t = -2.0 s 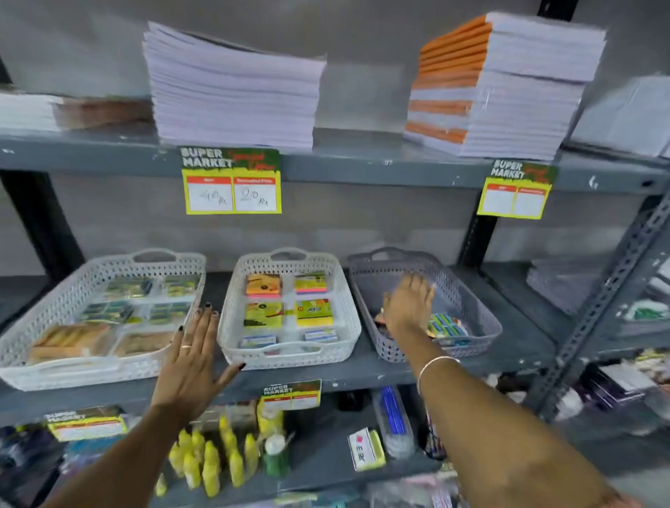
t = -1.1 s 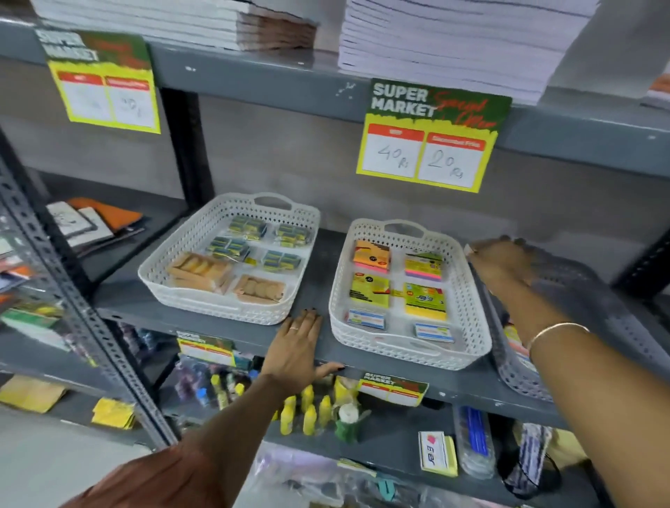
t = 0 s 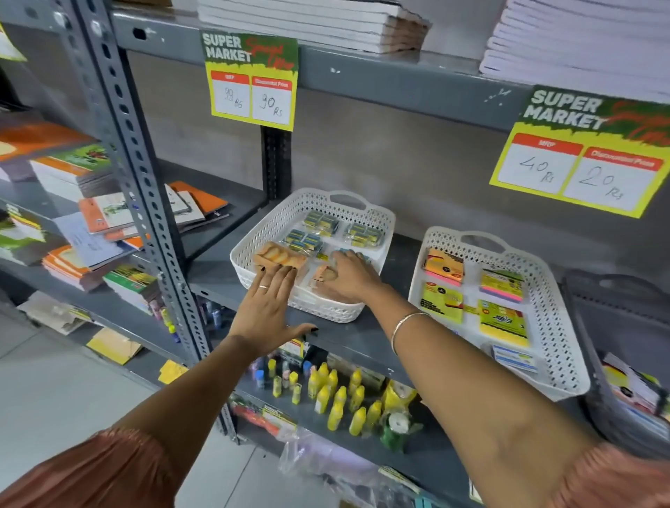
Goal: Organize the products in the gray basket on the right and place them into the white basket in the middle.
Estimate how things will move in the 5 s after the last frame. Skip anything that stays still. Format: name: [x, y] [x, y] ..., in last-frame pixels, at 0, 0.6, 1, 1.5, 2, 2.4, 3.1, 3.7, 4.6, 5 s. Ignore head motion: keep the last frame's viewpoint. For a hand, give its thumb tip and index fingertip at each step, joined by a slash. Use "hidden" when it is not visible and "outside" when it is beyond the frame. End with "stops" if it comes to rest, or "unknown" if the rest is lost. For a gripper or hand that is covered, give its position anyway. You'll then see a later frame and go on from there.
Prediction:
small clear box with blue-white label: hidden hidden hidden [632, 344] [443, 309] [433, 318] [444, 323] stops
pink and white sticky note pack: [630, 384] [630, 384] [630, 384] [630, 384] [630, 384] [630, 384] [623, 362] [617, 344] [436, 290] [443, 297]
left hand: [318, 324]/[291, 266] [440, 347]/[417, 286] [467, 373]/[446, 302] [465, 376]/[447, 301] [426, 361]/[397, 293] [412, 376]/[393, 312] stops
right hand: [319, 278]/[331, 256] [572, 282]/[571, 270] [642, 420]/[636, 406] [631, 346]/[651, 329] [437, 322]/[448, 299] [433, 333]/[438, 309] [607, 379]/[619, 362] [591, 346]/[640, 328] [429, 311]/[430, 280] [522, 280]/[537, 263]

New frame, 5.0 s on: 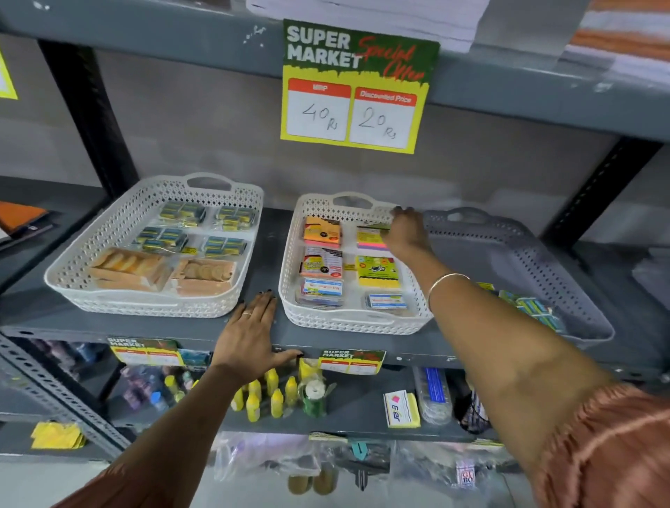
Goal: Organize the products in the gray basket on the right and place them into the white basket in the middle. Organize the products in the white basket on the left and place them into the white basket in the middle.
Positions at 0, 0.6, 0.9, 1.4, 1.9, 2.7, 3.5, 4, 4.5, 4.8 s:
green and blue battery pack: [537, 310] [415, 262] [356, 239] [241, 193] [206, 238] [227, 243] stops
green and yellow sticky note pack: [502, 295] [502, 295] [502, 295] [502, 295] [502, 295] [502, 295] [515, 314] [522, 325] [463, 239] [369, 258]
left hand: [302, 346]/[273, 290] [302, 349]/[274, 293] [300, 350]/[278, 292] [158, 302]/[122, 245] [158, 312]/[121, 247] [203, 319]/[169, 259] [301, 347]/[269, 296] [294, 350]/[271, 293] stops
right hand: [385, 230]/[395, 212] [502, 305]/[532, 296] [479, 265]/[501, 262] [233, 207]/[249, 197] [201, 253]/[211, 232] [308, 208]/[308, 194] [503, 318]/[512, 287] [513, 325]/[515, 310] [444, 263]/[466, 225] [366, 284]/[372, 244]

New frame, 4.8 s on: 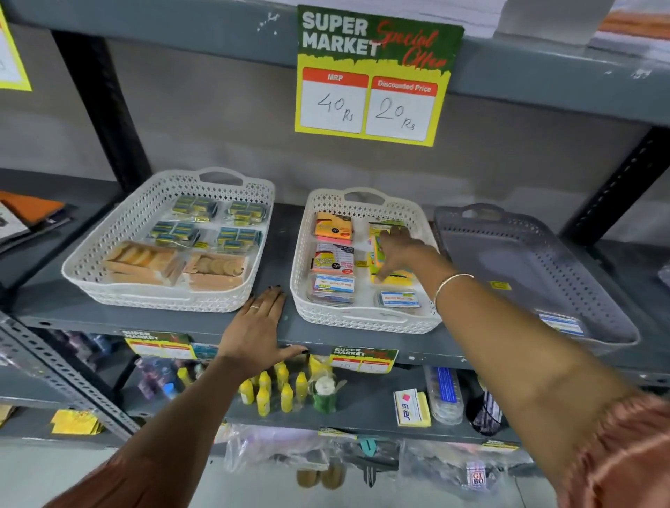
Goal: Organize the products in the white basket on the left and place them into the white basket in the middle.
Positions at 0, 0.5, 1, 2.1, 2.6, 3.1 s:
small clear box with blue-white label: [561, 323] [561, 323] hidden [456, 226] [384, 288] [388, 290]
left hand: [307, 344]/[283, 287] [306, 343]/[281, 286] [306, 344]/[282, 287] [306, 344]/[282, 286] [306, 343]/[282, 286] [331, 300]/[309, 252]
right hand: [378, 281]/[384, 241] [373, 291]/[374, 242] [483, 249]/[484, 240] [448, 238]/[457, 221] [385, 301]/[383, 282] [397, 302]/[382, 276]

